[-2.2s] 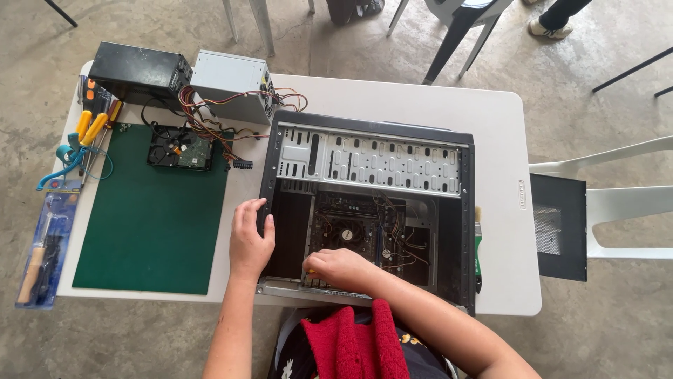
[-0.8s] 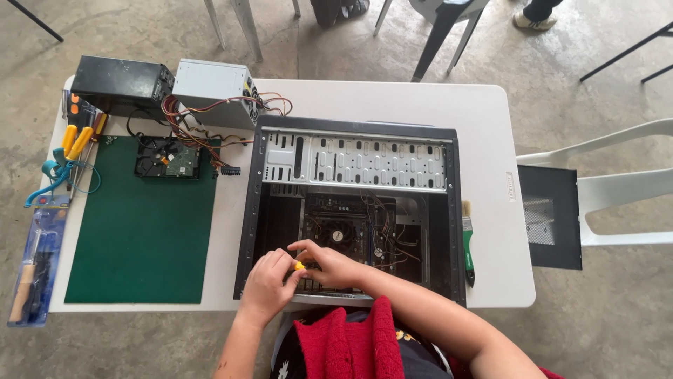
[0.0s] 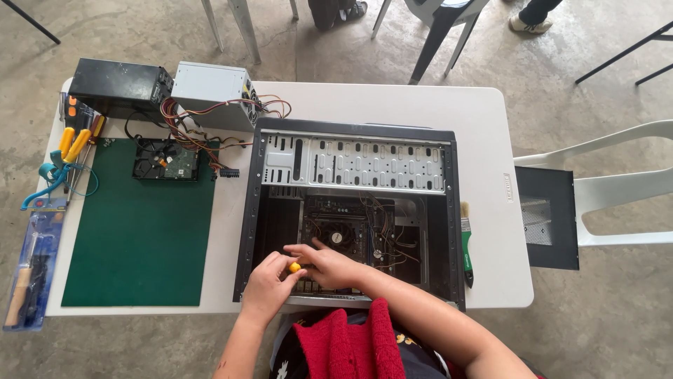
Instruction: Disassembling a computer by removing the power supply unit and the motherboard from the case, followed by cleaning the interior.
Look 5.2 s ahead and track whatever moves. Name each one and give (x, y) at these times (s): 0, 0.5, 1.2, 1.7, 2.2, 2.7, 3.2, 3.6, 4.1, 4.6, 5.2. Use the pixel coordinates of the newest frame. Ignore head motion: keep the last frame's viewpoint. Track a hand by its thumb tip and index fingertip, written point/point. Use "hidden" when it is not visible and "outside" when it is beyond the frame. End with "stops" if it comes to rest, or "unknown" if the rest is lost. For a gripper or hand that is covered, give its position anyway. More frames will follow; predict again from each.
left hand: (303, 273)/(297, 268) (307, 272)/(288, 274) (307, 272)/(287, 276) (293, 281)/(301, 273) (303, 274)/(298, 270) (305, 267)/(279, 284) (309, 274)/(286, 278) (303, 272)/(300, 264) (301, 271)/(292, 270) (300, 270)/(297, 263) (296, 269)/(298, 260)
right hand: (302, 271)/(286, 250) (301, 273)/(294, 270) (305, 272)/(299, 274) (299, 278)/(294, 278) (299, 275)/(294, 275) (293, 274)/(295, 268) (301, 282)/(293, 275) (297, 277)/(283, 269) (298, 277)/(293, 273) (295, 278)/(282, 266) (293, 278)/(282, 263)

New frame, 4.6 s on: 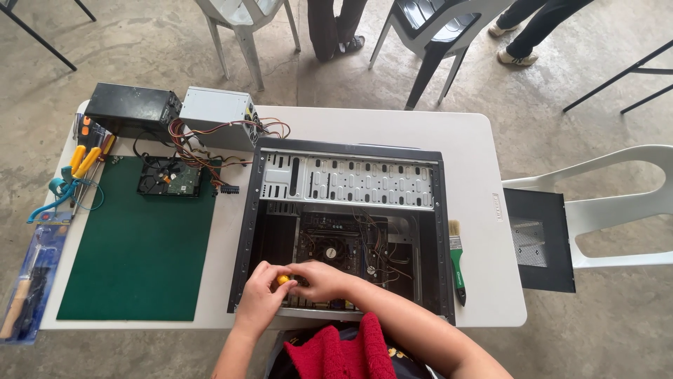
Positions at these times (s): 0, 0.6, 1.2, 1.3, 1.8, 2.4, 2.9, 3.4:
yellow-handled screwdriver: (284, 280) (287, 277) (289, 272) (289, 275) (296, 266) (309, 252) (318, 245) (318, 241)
left hand: (294, 283)/(292, 276) (290, 281)/(292, 273) (286, 278)/(292, 267) (297, 280)/(284, 281) (291, 334)/(281, 335) (294, 291)/(300, 286) (299, 290)/(296, 288) (279, 284)/(282, 284)
right hand: (289, 290)/(277, 278) (287, 290)/(277, 275) (293, 283)/(281, 266) (289, 287)/(284, 277) (290, 276)/(285, 258) (306, 245)/(304, 239) (316, 235)/(315, 229) (317, 231)/(316, 225)

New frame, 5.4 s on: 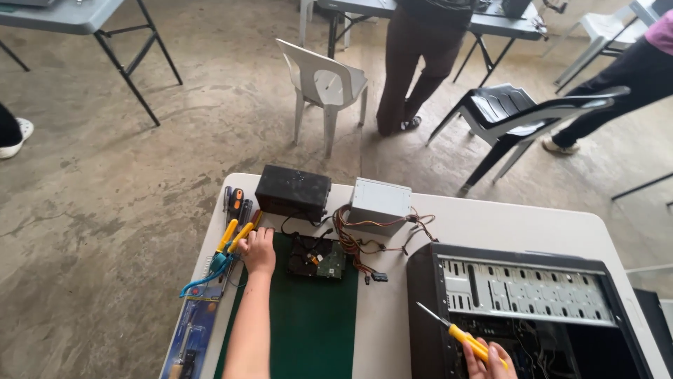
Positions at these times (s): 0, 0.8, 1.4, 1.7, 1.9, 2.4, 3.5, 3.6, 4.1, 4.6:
yellow-handled screwdriver: (467, 340) (613, 372) (545, 345) (530, 346) (529, 353) (537, 343) outside outside outside outside
motherboard with CPU fan: (515, 353) (515, 353) (497, 369) (496, 370) (496, 368) (499, 366) (515, 366) stops
left hand: (269, 238)/(274, 229) outside/(475, 366) (477, 352)/(447, 339) (481, 347)/(447, 331) (480, 338)/(447, 333) (480, 333)/(446, 332) outside outside outside outside
right hand: (495, 350)/(491, 348) (592, 369)/(577, 360) (552, 361)/(548, 349) (542, 362)/(536, 355) (536, 365)/(536, 361) (544, 354)/(545, 348) outside outside outside outside

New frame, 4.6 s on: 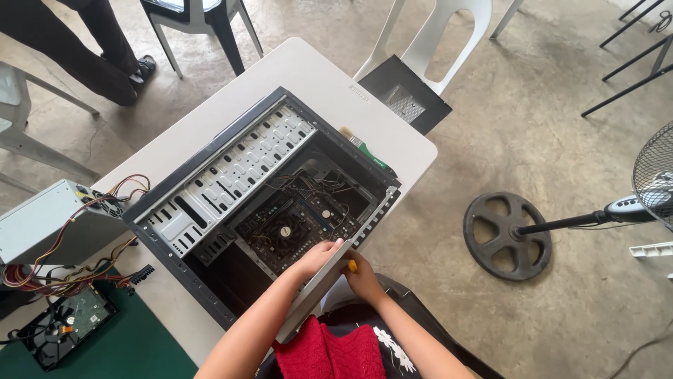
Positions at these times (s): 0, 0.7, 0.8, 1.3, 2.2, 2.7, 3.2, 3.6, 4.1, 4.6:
yellow-handled screwdriver: (352, 265) (352, 267) (354, 261) (372, 261) (320, 196) (324, 204) (317, 180) (325, 178) (336, 181) (330, 182)
motherboard with CPU fan: (297, 226) (296, 226) (295, 223) (297, 225) (300, 230) (302, 228) (294, 212) (307, 222) (306, 222) (306, 234)
thin red and white wire: hidden hidden hidden hidden hidden hidden hidden (322, 238) (328, 238) (339, 241)
left hand: (345, 238)/(343, 258) (343, 242)/(342, 256) (344, 243)/(343, 256) (316, 243)/(315, 247) (245, 226)/(262, 257) (256, 224)/(263, 254) (243, 212)/(248, 236) (263, 251)/(266, 251) (260, 250)/(261, 248) (278, 265)/(280, 265)
right hand: (343, 267)/(337, 250) (345, 272)/(335, 249) (346, 271)/(335, 249) (369, 268)/(355, 272) (316, 204)/(332, 198) (324, 212)/(332, 185) (318, 188)/(330, 180) (328, 184)/(333, 178) (330, 186)/(335, 184) (320, 188)/(337, 191)

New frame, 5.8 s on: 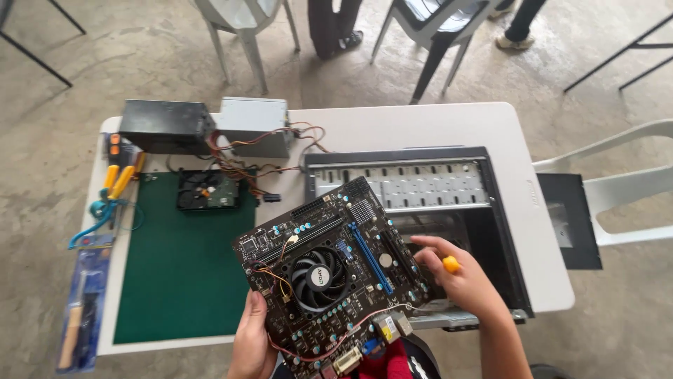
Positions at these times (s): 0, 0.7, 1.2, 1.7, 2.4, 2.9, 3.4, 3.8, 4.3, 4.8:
yellow-handled screwdriver: (450, 264) (321, 317) (263, 297) (254, 296) (241, 310) (239, 315) (231, 314) (231, 312) (232, 313) (226, 313)
motherboard with CPU fan: (332, 276) (160, 279) (156, 277) (165, 273) (160, 274) (164, 267) (166, 261) (170, 279) (159, 271) (160, 276)
thin red and white wire: (352, 330) (229, 313) (190, 323) (194, 311) (192, 310) (186, 314) (183, 308) (187, 307) (182, 312) (177, 310)
left hand: (254, 292)/(258, 290) (99, 301)/(124, 283) (106, 289)/(118, 285) (120, 271)/(127, 270) (115, 266)/(127, 274) (113, 257)/(121, 253) (121, 247)/(127, 244) (129, 261)/(136, 258) (115, 258)/(122, 256) (118, 266)/(124, 271)
right hand: (423, 256)/(408, 245) (298, 310)/(291, 293) (243, 287)/(242, 280) (236, 291)/(236, 282) (225, 306)/(223, 294) (221, 312)/(219, 299) (214, 311)/(211, 300) (213, 310)/(213, 298) (215, 312)/(212, 301) (210, 312)/(207, 301)

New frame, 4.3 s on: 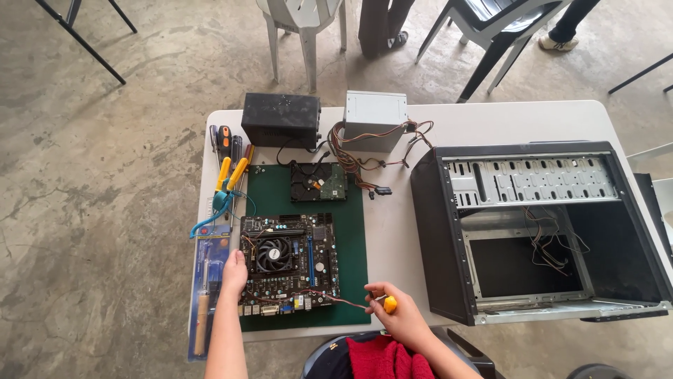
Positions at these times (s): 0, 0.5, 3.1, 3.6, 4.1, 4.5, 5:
yellow-handled screwdriver: (389, 303) (384, 303) hidden (656, 255) outside outside (588, 292)
motherboard with CPU fan: (288, 263) (293, 267) (518, 224) (518, 224) (518, 224) (518, 224) hidden
black computer case: (537, 230) (537, 230) (536, 225) (556, 170) (568, 182) (569, 173) (621, 165)
thin red and white wire: (343, 301) (340, 300) hidden outside stops
left hand: (239, 250)/(238, 248) (244, 258)/(245, 263) (558, 291)/(539, 268) (610, 107)/(575, 111) (624, 118)/(591, 122) (617, 110)/(609, 85) (644, 221)/(664, 183)
right hand: (371, 302)/(365, 291) (368, 302)/(361, 292) (609, 250)/(610, 237) (650, 243)/(644, 247) outside outside (585, 293)/(588, 290)

